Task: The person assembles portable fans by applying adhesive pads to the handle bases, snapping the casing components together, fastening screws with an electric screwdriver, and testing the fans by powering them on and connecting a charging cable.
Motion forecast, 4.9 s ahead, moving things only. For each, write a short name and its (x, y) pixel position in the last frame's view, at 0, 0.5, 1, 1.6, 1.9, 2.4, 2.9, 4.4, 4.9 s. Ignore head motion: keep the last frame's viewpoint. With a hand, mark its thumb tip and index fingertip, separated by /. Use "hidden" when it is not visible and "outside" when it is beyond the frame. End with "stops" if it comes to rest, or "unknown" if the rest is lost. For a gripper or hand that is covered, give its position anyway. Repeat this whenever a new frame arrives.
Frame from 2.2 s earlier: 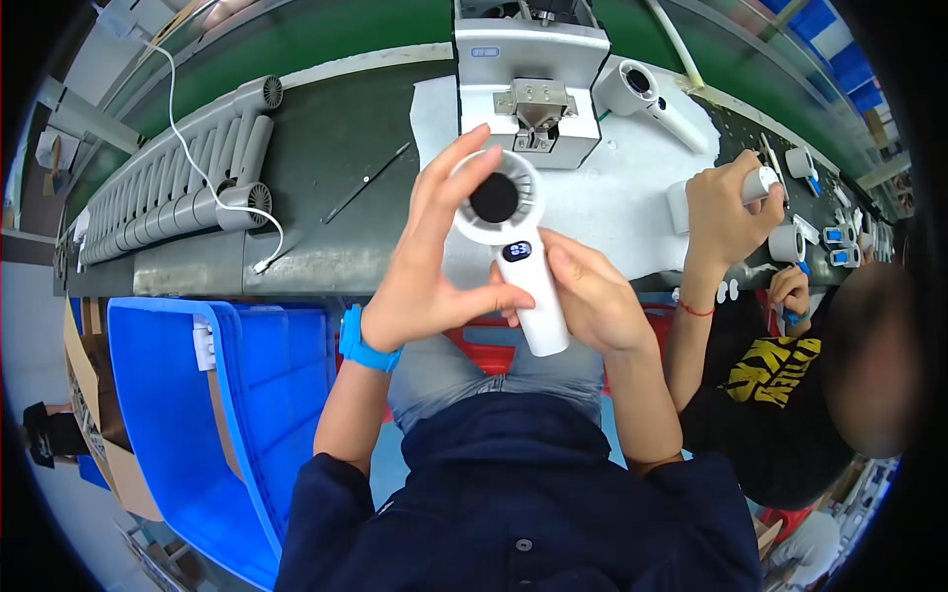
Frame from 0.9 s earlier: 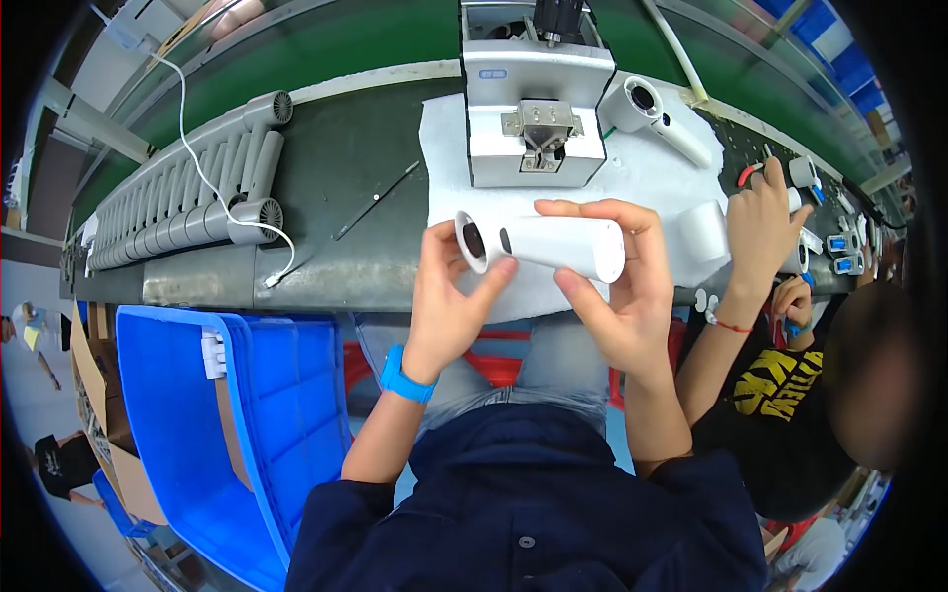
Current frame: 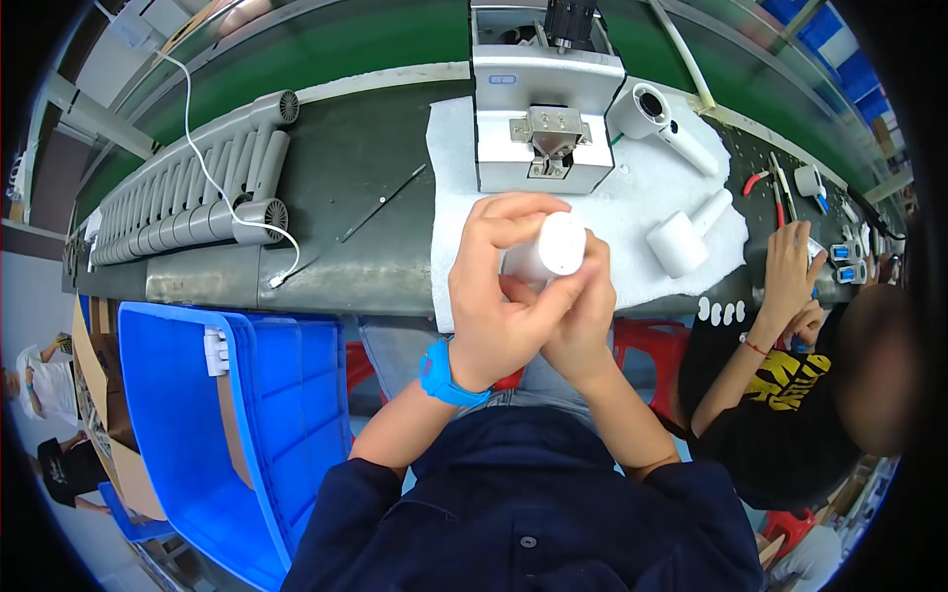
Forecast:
white handheld fan: (548, 249) (535, 244) (520, 231) (524, 213) (520, 216) (504, 219) (495, 219) stops
black electric screwdriver: (570, 18) (570, 18) (570, 18) (568, 1) outside (642, 27) (638, 33) (634, 47) (624, 42)
left hand: (576, 258)/(543, 208) (546, 260)/(561, 219) (542, 234)/(536, 200) (541, 208)/(542, 200) (540, 215)/(539, 206) (525, 218)/(527, 206) (514, 217)/(521, 206) stops
right hand: (513, 277)/(558, 231) (518, 287)/(516, 238) (553, 243)/(543, 216) outside outside (620, 14)/(601, 25) (608, 29)/(595, 35) (586, 46)/(593, 12) (579, 38)/(574, 43)

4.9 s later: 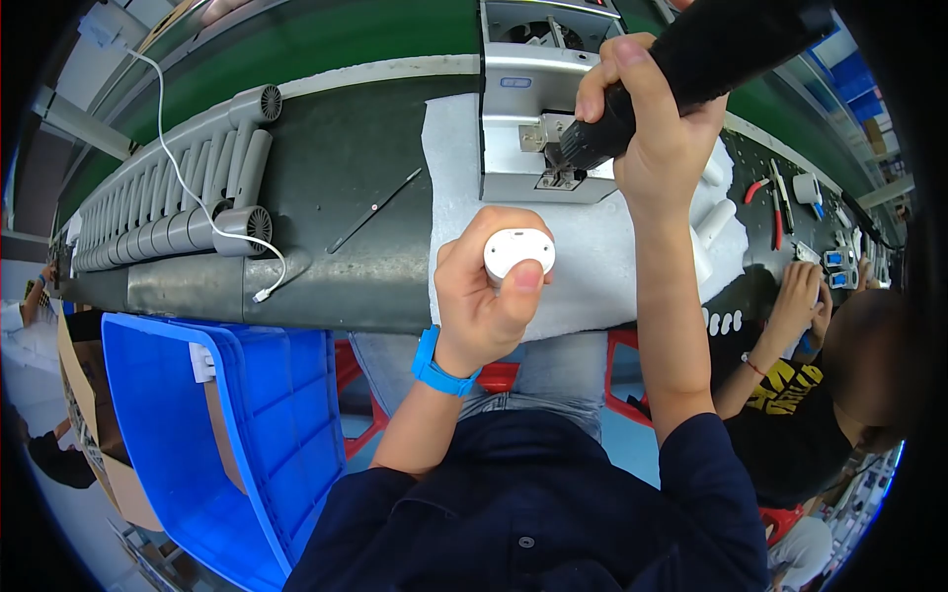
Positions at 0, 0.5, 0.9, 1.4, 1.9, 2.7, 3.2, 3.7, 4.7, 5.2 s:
white handheld fan: (517, 256) (520, 259) (520, 261) (515, 259) (514, 260) (511, 260) (514, 264) (519, 265) (555, 263) (560, 265)
black electric screwdriver: (689, 71) (657, 62) (683, 87) (671, 70) (638, 63) (681, 76) (611, 57) (710, 97) (687, 228) (612, 306)
left hand: (538, 262)/(539, 236) (537, 262)/(542, 239) (547, 267)/(546, 244) (542, 267)/(540, 242) (542, 270)/(539, 244) (535, 272)/(537, 242) (532, 276)/(538, 242) (541, 277)/(540, 244) (586, 279)/(571, 253) (591, 281)/(573, 248)
right hand: (624, 50)/(615, 54) (572, 49)/(601, 50) (646, 48)/(643, 54) (615, 44)/(619, 61) (563, 48)/(585, 40) (620, 49)/(643, 8) (554, 25)/(596, 3) (700, 54)/(698, 13) unknown

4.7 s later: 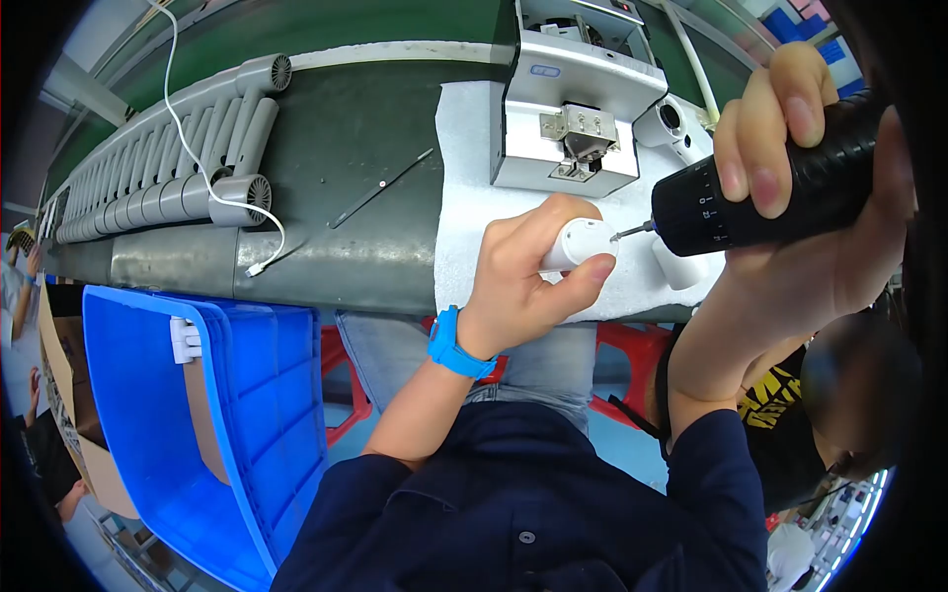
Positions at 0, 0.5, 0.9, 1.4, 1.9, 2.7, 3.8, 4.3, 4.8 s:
white handheld fan: (578, 246) (582, 247) (577, 244) (566, 248) (560, 244) (559, 247) (569, 246) (569, 236) (579, 244)
black electric screwdriver: (778, 181) (783, 196) (777, 180) (737, 86) (716, 78) (771, 139) (801, 147) stops
left hand: (608, 263)/(594, 237) (612, 265)/(596, 232) (611, 262)/(595, 231) (597, 260)/(581, 230) (593, 259)/(576, 227) (591, 260)/(577, 230) (599, 246)/(619, 217) (622, 240)/(634, 212) (630, 242)/(632, 233)

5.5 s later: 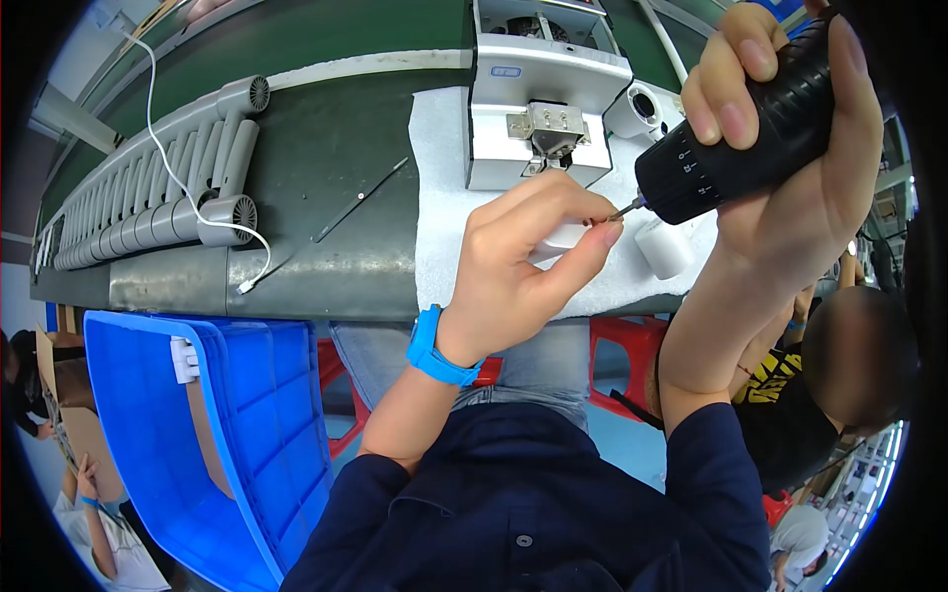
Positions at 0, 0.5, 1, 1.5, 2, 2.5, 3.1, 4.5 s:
white handheld fan: (557, 241) (546, 240) (529, 232) (536, 232) stops
black electric screwdriver: (755, 130) (755, 143) (704, 123) (663, 115) (660, 117) (653, 110) (630, 111) (773, 126)
left hand: (602, 236)/(603, 221) (589, 266)/(570, 220) (557, 248)/(553, 217) (568, 248)/(559, 214) (572, 250)/(565, 210) (574, 253)/(566, 207) (576, 246)/(568, 203) (571, 246)/(563, 222)

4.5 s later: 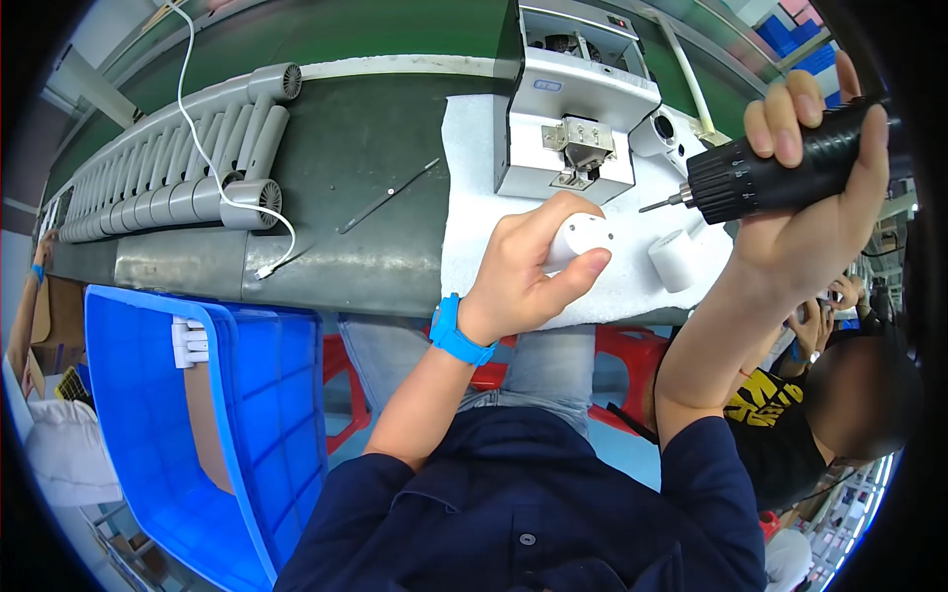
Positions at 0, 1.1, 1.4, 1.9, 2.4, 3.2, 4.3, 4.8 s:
white handheld fan: (578, 241) (450, 292) (415, 295) (421, 309) (413, 319) (430, 300) (470, 266) (487, 247)
black electric screwdriver: (792, 160) (776, 164) (817, 89) outside outside stops
left hand: (607, 253)/(596, 231) (428, 338)/(434, 307) (450, 324)/(436, 328) (453, 322)/(449, 344) (446, 333)/(446, 338) (455, 321)/(451, 300) (437, 330)/(396, 245) (294, 316)/(317, 270)
right hand: (871, 138)/(822, 55) (795, 138)/(758, 84) (817, 47)/(799, 53) outside outside (669, 143)/(636, 137) (449, 293)/(431, 253) (459, 266)/(444, 238)

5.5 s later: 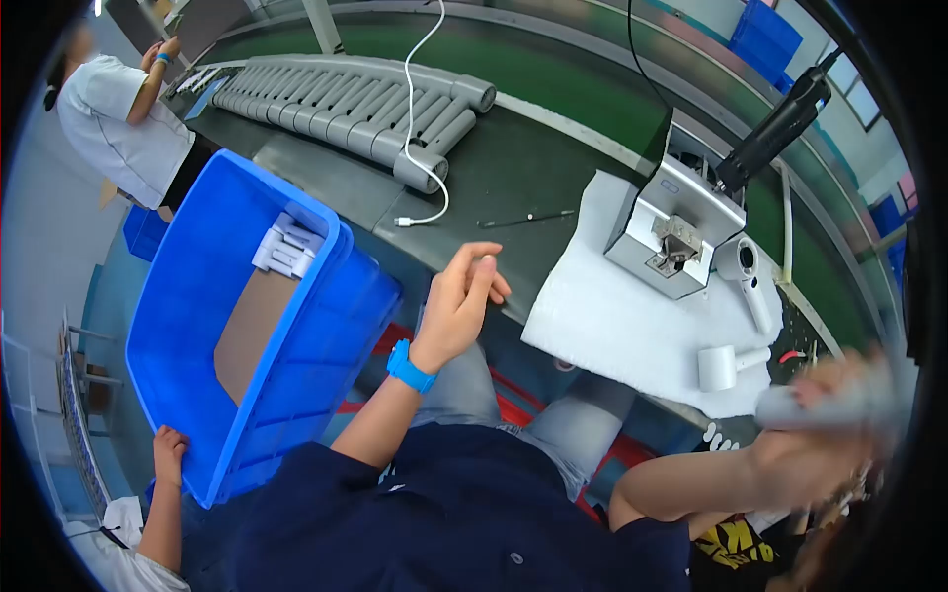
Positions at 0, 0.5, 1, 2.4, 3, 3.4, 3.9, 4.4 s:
white handheld fan: (837, 403) (832, 400) (805, 450) (611, 236) (608, 246) (608, 252) (611, 256) (681, 250)
white charging cable: (410, 111) (413, 104) (412, 110) (501, 110) (513, 111) (512, 116) (512, 117) (514, 104)
left hand: (488, 265)/(497, 258) (424, 222)/(412, 229) (409, 248)/(383, 230) (563, 246)/(573, 239) (562, 255)/(575, 245) (561, 260)/(578, 240) (565, 260)/(583, 242) (494, 212)/(517, 191)
right hand: (808, 552)/(848, 495) (791, 569)/(821, 518) (834, 471)/(831, 428) (601, 272)/(575, 212) (591, 277)/(574, 244) (638, 262)/(581, 251) (646, 259)/(586, 248) (702, 262)/(653, 216)

